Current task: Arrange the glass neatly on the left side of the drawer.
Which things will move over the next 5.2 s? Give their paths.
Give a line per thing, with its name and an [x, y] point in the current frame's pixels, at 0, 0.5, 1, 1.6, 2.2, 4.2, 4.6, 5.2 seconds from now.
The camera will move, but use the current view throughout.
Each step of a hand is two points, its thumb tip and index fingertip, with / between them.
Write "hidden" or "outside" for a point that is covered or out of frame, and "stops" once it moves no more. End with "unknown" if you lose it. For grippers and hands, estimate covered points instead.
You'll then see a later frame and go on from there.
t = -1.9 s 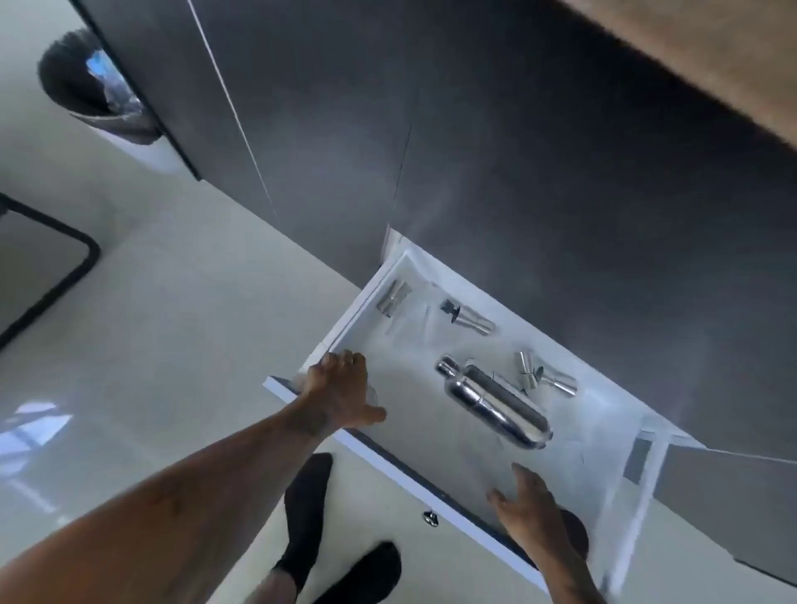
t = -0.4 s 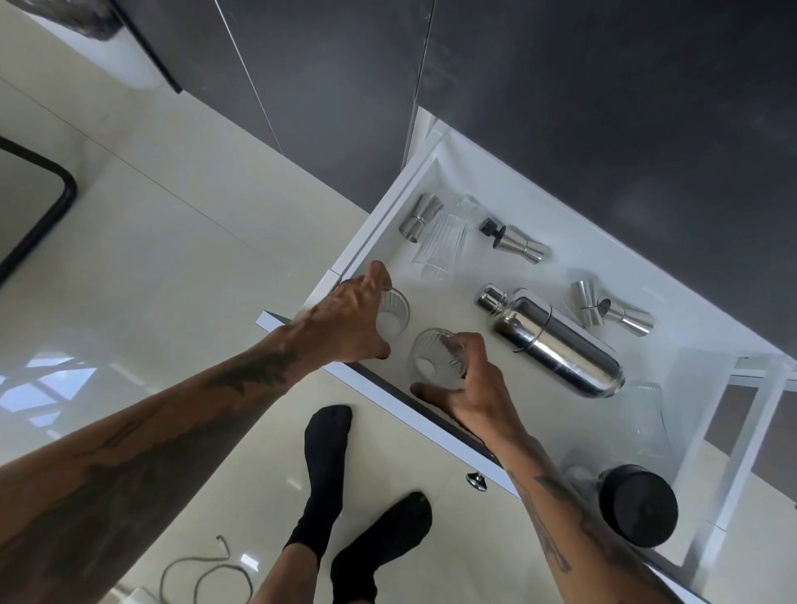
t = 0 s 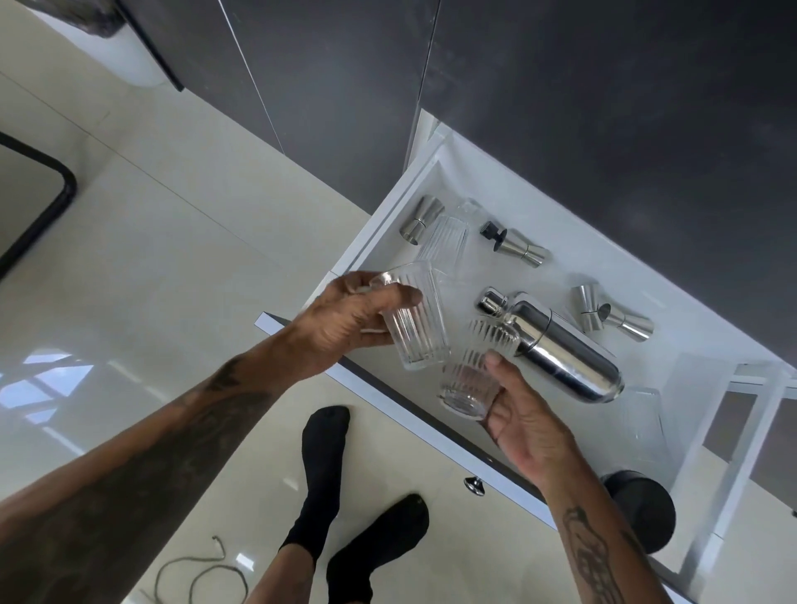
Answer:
ribbed clear glass: [412, 319] [393, 357] [395, 347] [378, 344] [366, 339] stops
ribbed clear glass: [476, 370] [450, 381] [441, 377] [428, 379] [410, 371] stops
ribbed clear glass: [445, 243] [445, 243] [445, 243] [445, 243] [448, 248] [414, 311] stops
ribbed clear glass: [644, 423] [644, 423] [644, 423] [644, 423] [644, 423] [702, 417] [469, 356] [447, 331]
left hand: [414, 305]/[403, 287] [430, 318]/[407, 334] [414, 310]/[378, 327] [376, 356]/[398, 332] [464, 249]/[437, 223] [415, 350]/[429, 306] [402, 333]/[419, 292] [425, 274]/[443, 243]
right hand: [482, 363]/[467, 357] [438, 355]/[441, 370] [474, 363]/[473, 376] [415, 401]/[429, 364] [518, 294]/[511, 295] [679, 415]/[728, 394] [458, 379]/[482, 331] [538, 365]/[548, 330]

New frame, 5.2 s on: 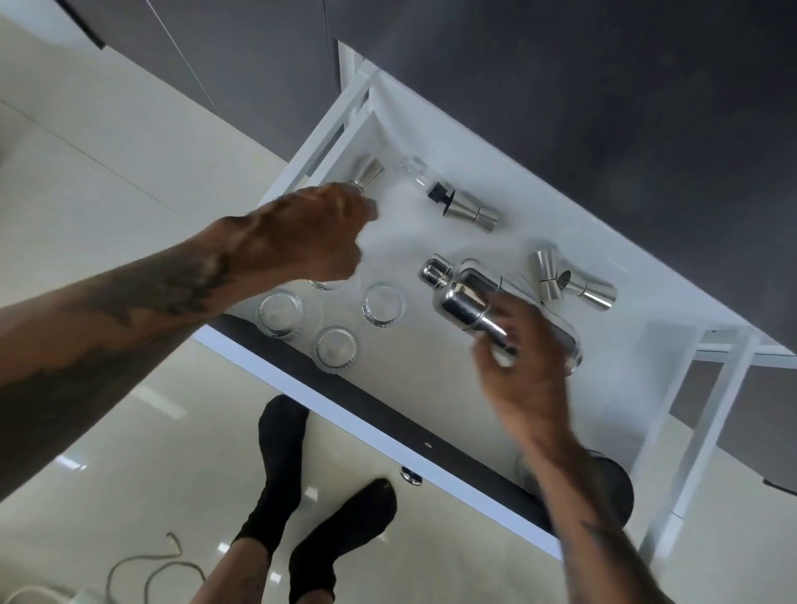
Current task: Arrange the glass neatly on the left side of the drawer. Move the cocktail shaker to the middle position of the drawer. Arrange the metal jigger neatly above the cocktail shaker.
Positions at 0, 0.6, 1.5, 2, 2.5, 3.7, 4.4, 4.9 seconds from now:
steel cocktail shaker: [496, 311] [492, 373] [450, 415] [466, 415] stops
steel jigger: [472, 210] [472, 210] [472, 210] [472, 210] [472, 210] [472, 210] [472, 210] [497, 256]
steel jigger: [547, 274] [547, 274] [547, 274] [560, 287] [556, 278] [469, 361] [479, 368] [479, 368]
steel jigger: [588, 289] [588, 289] [588, 289] [587, 292] [604, 308] [533, 377] [518, 393] [518, 393]
left hand: [352, 237]/[375, 201] [471, 358]/[490, 324] [531, 441]/[509, 426] [562, 287]/[578, 275] [548, 274]/[555, 274] [471, 366]/[489, 349] [488, 277]/[495, 258] [484, 271]/[490, 248]
right hand: [483, 337]/[493, 297] [502, 441]/[530, 383] [588, 469]/[576, 435] [607, 332]/[605, 305] [607, 317]/[620, 294] [518, 378]/[526, 349] [509, 365]/[521, 342] [507, 302]/[518, 259]

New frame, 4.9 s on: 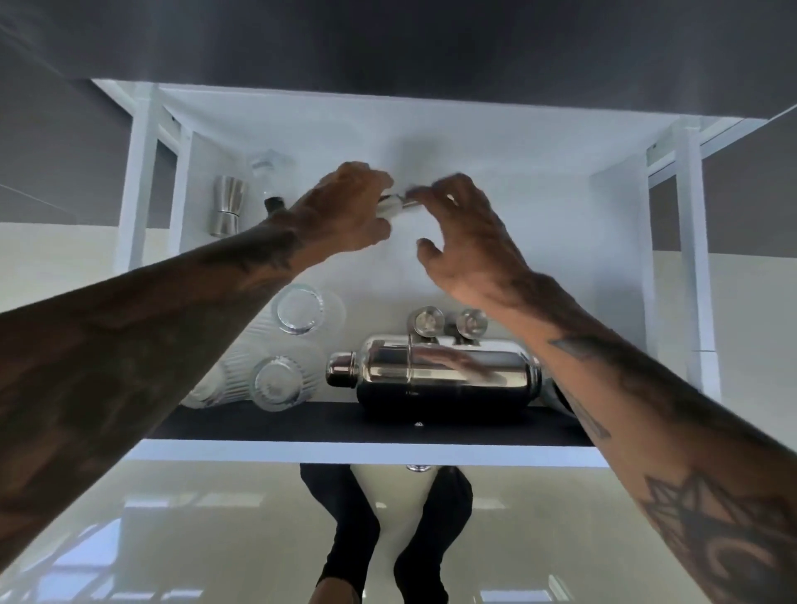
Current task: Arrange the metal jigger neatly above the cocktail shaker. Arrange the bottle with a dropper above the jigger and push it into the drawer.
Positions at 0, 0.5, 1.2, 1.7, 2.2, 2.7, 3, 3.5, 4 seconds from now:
steel jigger: [227, 205] [227, 203] [227, 198] [401, 290] [401, 323] [394, 328] stops
steel jigger: [396, 202] [463, 250] [512, 305] [513, 296] [510, 327] [511, 333] stops
clear dropper bottle with black cap: [269, 187] [269, 187] [269, 187] [269, 187] [269, 187] [371, 236] [356, 236] [434, 283] [441, 300]
clear dropper bottle with black cap: [507, 252] [507, 252] [507, 252] [507, 252] [507, 252] [561, 270] [535, 267] [468, 284] [478, 302]
left hand: [389, 223]/[385, 197] [321, 175]/[323, 164] [245, 213]/[216, 196] [388, 298]/[405, 269] [391, 329]/[403, 291] [354, 228]/[363, 213] [333, 254]/[321, 237] [428, 282]/[435, 260] [436, 307]/[429, 266]
right hand: [423, 241]/[409, 192] [464, 257]/[460, 236] [501, 319]/[486, 284] [491, 300]/[503, 272] [486, 336]/[485, 307] [539, 248]/[557, 233] [518, 267]/[532, 244] [454, 293]/[447, 267] [451, 304]/[456, 267]

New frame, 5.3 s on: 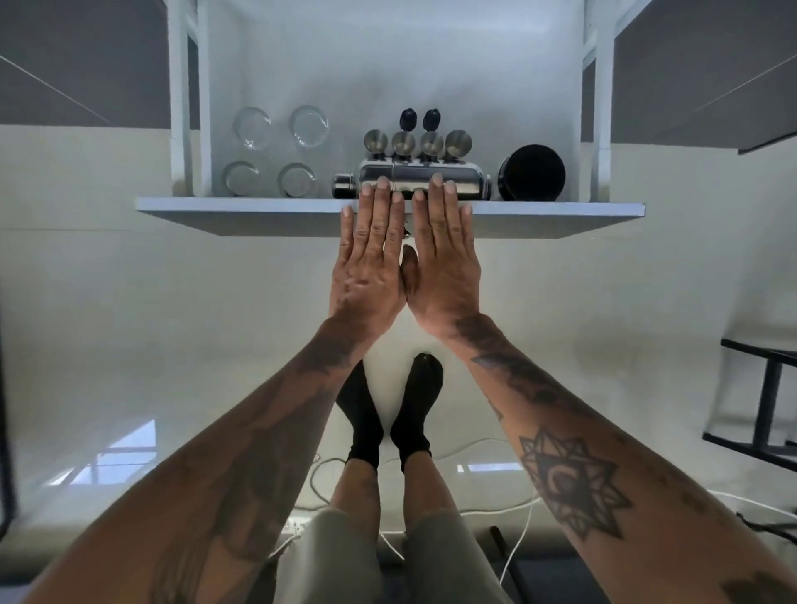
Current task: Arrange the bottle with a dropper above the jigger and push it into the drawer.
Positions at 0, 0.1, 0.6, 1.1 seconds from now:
white drawer with dark front: [394, 112] [392, 91] outside outside
left hand: [403, 246]/[391, 198] [402, 219]/[390, 171] [383, 104]/[366, 32] [393, 98]/[386, 9]
right hand: [413, 242]/[426, 195] [410, 214]/[425, 168] [392, 98]/[418, 25] [405, 95]/[414, 4]

